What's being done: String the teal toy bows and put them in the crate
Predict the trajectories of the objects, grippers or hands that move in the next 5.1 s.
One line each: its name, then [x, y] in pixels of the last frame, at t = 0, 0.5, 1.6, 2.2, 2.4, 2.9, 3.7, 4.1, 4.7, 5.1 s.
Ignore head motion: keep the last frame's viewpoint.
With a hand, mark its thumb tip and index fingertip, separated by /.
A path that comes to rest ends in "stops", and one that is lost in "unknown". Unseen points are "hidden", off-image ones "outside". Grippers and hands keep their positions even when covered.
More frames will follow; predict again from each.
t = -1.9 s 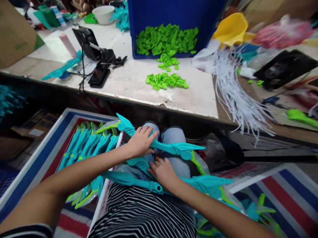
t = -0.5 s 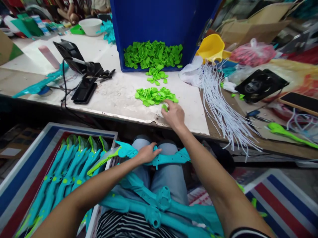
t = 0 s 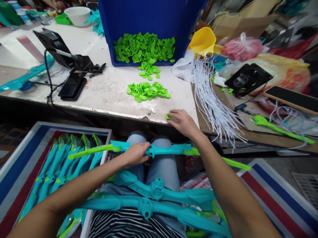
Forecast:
small green plastic cap: [168, 117] [155, 148] [153, 150] [149, 152] [150, 152] [151, 152] [149, 152] hidden hidden hidden
left hand: [147, 157]/[152, 148] [153, 141]/[151, 144] [154, 148]/[149, 146] [152, 149]/[148, 146] [152, 150]/[149, 146] [151, 150]/[149, 147] [151, 151]/[148, 147] [152, 151]/[149, 144] [145, 167]/[154, 153] [144, 166]/[149, 150]
right hand: [167, 120]/[165, 114] [156, 149]/[154, 143] [150, 151]/[154, 139] [147, 151]/[151, 140] [149, 154]/[151, 146] [151, 155]/[151, 148] [147, 154]/[149, 146] [146, 151]/[151, 137] [154, 126]/[150, 124] [141, 99]/[139, 99]

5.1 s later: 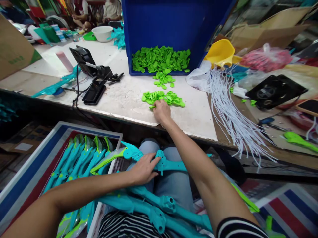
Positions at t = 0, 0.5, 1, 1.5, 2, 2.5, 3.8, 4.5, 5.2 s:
teal toy bow: [160, 162] [163, 163] [164, 162] [163, 162] [163, 158] [164, 158] [156, 162] [154, 159] [157, 162]
teal toy bow: [168, 204] [168, 204] [168, 204] [168, 204] [168, 204] [168, 204] [159, 199] [162, 198] [162, 198]
small green plastic cap: hidden [177, 124] [178, 127] [164, 162] [162, 162] hidden [157, 159] [154, 158] [158, 160]
white string: hidden hidden hidden hidden hidden hidden [253, 154] [248, 185] [239, 181]
left hand: [155, 174]/[161, 158] [163, 166]/[160, 155] [167, 149]/[161, 156] [166, 148]/[163, 156] [165, 159]/[163, 159] [167, 170]/[166, 164] [209, 220]/[207, 219] [229, 209]/[229, 214] [233, 216]/[229, 217]
right hand: [155, 107]/[153, 106] [178, 127]/[173, 119] [174, 129]/[173, 125] [163, 165]/[160, 160] [162, 164]/[164, 150] [166, 161]/[167, 150] [251, 161]/[251, 164] [262, 223]/[254, 222] [242, 217]/[244, 208]

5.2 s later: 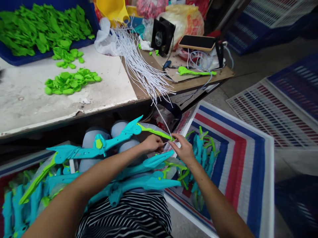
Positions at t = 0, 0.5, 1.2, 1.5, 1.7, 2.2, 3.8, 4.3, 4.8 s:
teal toy bow: [99, 145] [100, 145] [110, 138] [113, 133] [111, 135] [111, 135] [97, 149] [104, 146] [106, 145]
white string: [162, 119] [102, 144] [72, 187] [76, 165] [85, 153] [87, 148] [19, 139] [64, 161] [67, 162]
right hand: [169, 141]/[169, 134] [169, 137]/[173, 124] [95, 146]/[85, 143] [105, 139]/[97, 134] [104, 139]/[97, 135] [104, 139]/[96, 135] [1, 96]/[15, 98] [6, 168]/[14, 167] outside

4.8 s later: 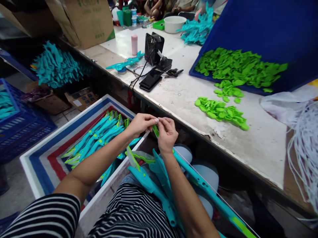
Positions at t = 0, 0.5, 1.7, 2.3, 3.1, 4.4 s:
teal toy bow: [199, 180] [203, 184] [205, 192] [207, 180] [111, 153] [132, 151]
teal toy bow: [170, 192] [170, 192] [170, 192] [170, 192] [179, 202] [192, 179]
teal toy bow: [169, 212] [169, 212] [169, 212] [169, 212] [169, 212] [169, 204]
small green plastic cap: hidden hidden [205, 187] [144, 165] [112, 153] hidden
white string: [204, 180] [217, 185] [196, 204] [230, 189] [86, 155] hidden
left hand: [161, 121]/[159, 123] [158, 124]/[163, 124] [153, 133]/[153, 136] [196, 166]/[209, 167] [109, 156]/[106, 152] [153, 196]/[163, 191]
right hand: [159, 121]/[156, 119] [161, 121]/[159, 121] [163, 135]/[159, 137] [202, 179]/[203, 165] [173, 204]/[176, 187] [214, 118]/[210, 115]

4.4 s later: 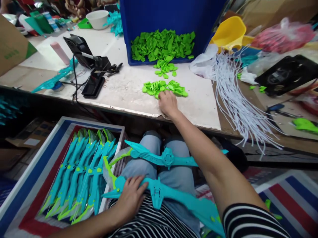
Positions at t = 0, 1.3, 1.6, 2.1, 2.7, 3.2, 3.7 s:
small green plastic cap: hidden hidden hidden hidden [189, 113] [181, 137] [170, 159]
left hand: [142, 194]/[149, 184] [170, 144]/[169, 148] [173, 150]/[168, 149] [172, 159]/[172, 147] [172, 159]/[167, 155] [176, 153]/[168, 154] [175, 155]/[167, 155]
right hand: [159, 98]/[157, 97] [168, 155]/[163, 151] [167, 155]/[169, 142] [183, 109]/[179, 108] [190, 113]/[193, 116] [180, 140]/[179, 136] [168, 162]/[168, 160]

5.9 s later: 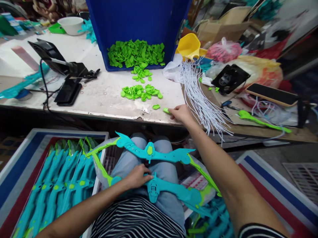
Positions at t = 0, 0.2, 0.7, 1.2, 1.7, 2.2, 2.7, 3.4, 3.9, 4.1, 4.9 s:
teal toy bow: [154, 188] [154, 188] [152, 183] [151, 181] [153, 181] [151, 180] [150, 180] [149, 179] [150, 182] [149, 181] [147, 181]
small green plastic cap: [166, 110] [171, 114] [173, 114] [173, 115] [173, 115] [159, 179] [150, 180] hidden hidden hidden hidden
small green plastic cap: [156, 107] [156, 107] [156, 107] [156, 107] [156, 107] [156, 107] [156, 107] [156, 107] [155, 106] [160, 109] [149, 170]
left hand: [152, 176]/[152, 174] [152, 176]/[151, 176] [149, 173]/[147, 175] [151, 181]/[151, 167] [150, 196]/[156, 173] [154, 165]/[147, 174] [156, 176]/[147, 177] [153, 183]/[149, 180] [146, 195]/[154, 181] [151, 191]/[151, 168] [152, 171]/[143, 174]
right hand: [168, 110]/[170, 115] [172, 112]/[173, 113] [170, 114]/[169, 113] [171, 116]/[170, 114] [171, 116]/[170, 114] [161, 184]/[159, 179] [151, 185]/[147, 181] [148, 188]/[146, 170] [152, 106]/[151, 105] [159, 105]/[158, 104] [150, 174]/[148, 169]

